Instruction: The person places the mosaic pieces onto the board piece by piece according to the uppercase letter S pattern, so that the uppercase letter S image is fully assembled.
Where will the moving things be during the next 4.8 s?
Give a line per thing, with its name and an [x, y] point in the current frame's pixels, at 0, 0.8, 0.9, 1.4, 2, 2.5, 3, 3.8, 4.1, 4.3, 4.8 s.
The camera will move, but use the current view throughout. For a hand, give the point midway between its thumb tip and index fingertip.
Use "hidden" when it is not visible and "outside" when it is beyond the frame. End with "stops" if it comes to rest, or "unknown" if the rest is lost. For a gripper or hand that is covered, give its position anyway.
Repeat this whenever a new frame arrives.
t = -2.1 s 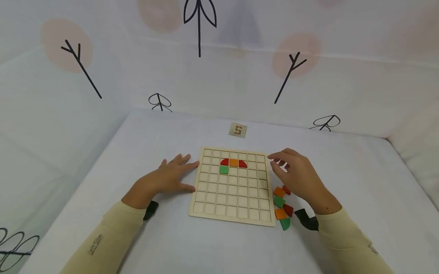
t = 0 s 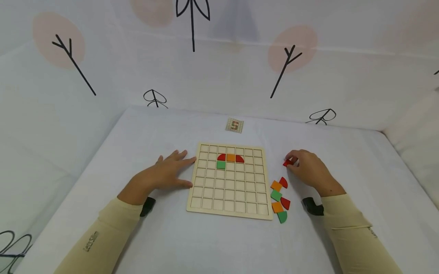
red quarter-circle mosaic piece: [287, 163] [283, 163] [282, 162] [273, 161] [252, 172] [228, 158] [224, 161] [221, 171] stops
right hand: [293, 166] [290, 166] [289, 165] [280, 165] [258, 175] [235, 162] [231, 164] [231, 172] [230, 173] stops

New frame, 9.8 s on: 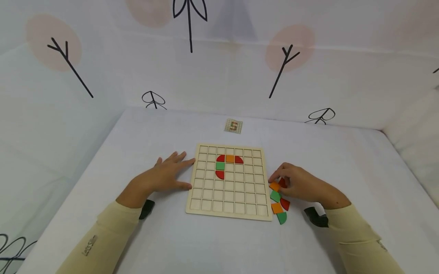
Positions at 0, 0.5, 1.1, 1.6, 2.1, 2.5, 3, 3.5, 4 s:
orange square mosaic piece: [275, 186] [274, 185] [273, 185] [273, 185] [274, 181] [269, 173] [236, 162] [232, 170] [232, 175]
right hand: [280, 189] [279, 188] [279, 189] [277, 188] [280, 185] [273, 177] [241, 166] [236, 174] [236, 178]

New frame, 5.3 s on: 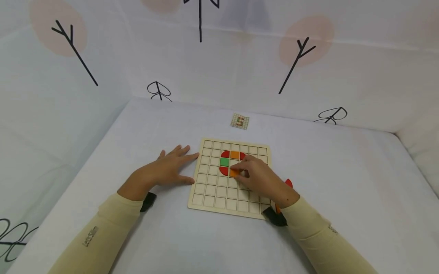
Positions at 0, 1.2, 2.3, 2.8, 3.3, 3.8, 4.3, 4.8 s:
right hand: [239, 175] [240, 175] [244, 169] [284, 170] [292, 184] [292, 187] [293, 187] [291, 183]

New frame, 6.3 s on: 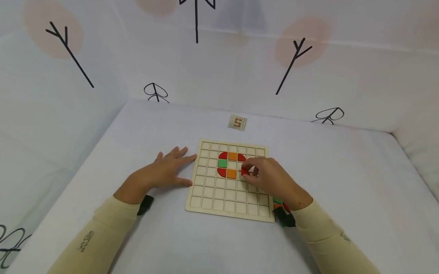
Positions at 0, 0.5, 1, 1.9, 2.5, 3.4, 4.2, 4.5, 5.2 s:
right hand: [249, 175] [249, 177] [247, 178] [246, 178] [274, 179] [282, 198] stops

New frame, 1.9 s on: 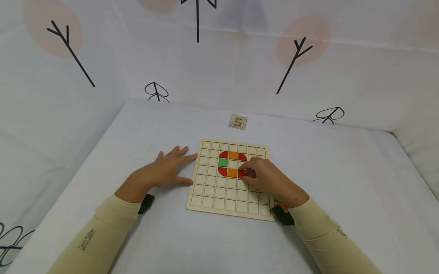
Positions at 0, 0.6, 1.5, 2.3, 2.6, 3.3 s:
right hand: [247, 177] [275, 178] [283, 197] stops

